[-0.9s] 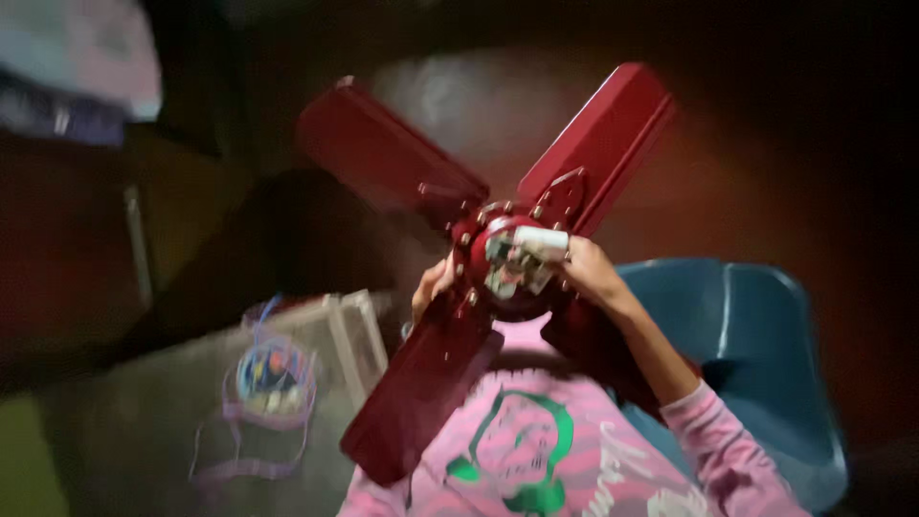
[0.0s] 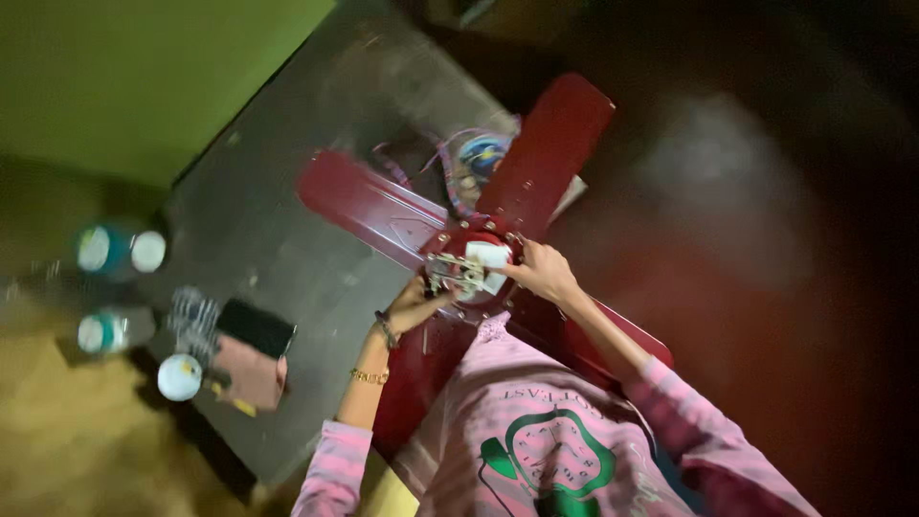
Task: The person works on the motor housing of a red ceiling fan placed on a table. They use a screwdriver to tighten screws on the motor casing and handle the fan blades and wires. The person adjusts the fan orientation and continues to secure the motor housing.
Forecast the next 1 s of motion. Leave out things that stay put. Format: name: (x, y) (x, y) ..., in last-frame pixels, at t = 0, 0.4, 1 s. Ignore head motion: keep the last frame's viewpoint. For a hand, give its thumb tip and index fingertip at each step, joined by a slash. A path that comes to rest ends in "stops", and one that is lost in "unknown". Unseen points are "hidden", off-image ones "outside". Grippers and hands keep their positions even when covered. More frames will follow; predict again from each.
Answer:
red ceiling fan: (472, 270) (493, 305) (512, 327)
left hand: (456, 302)/(446, 267) (478, 325)/(469, 315) (506, 346)/(494, 336)
right hand: (495, 268)/(518, 250) (507, 297)/(532, 277) (528, 315)/(537, 283)

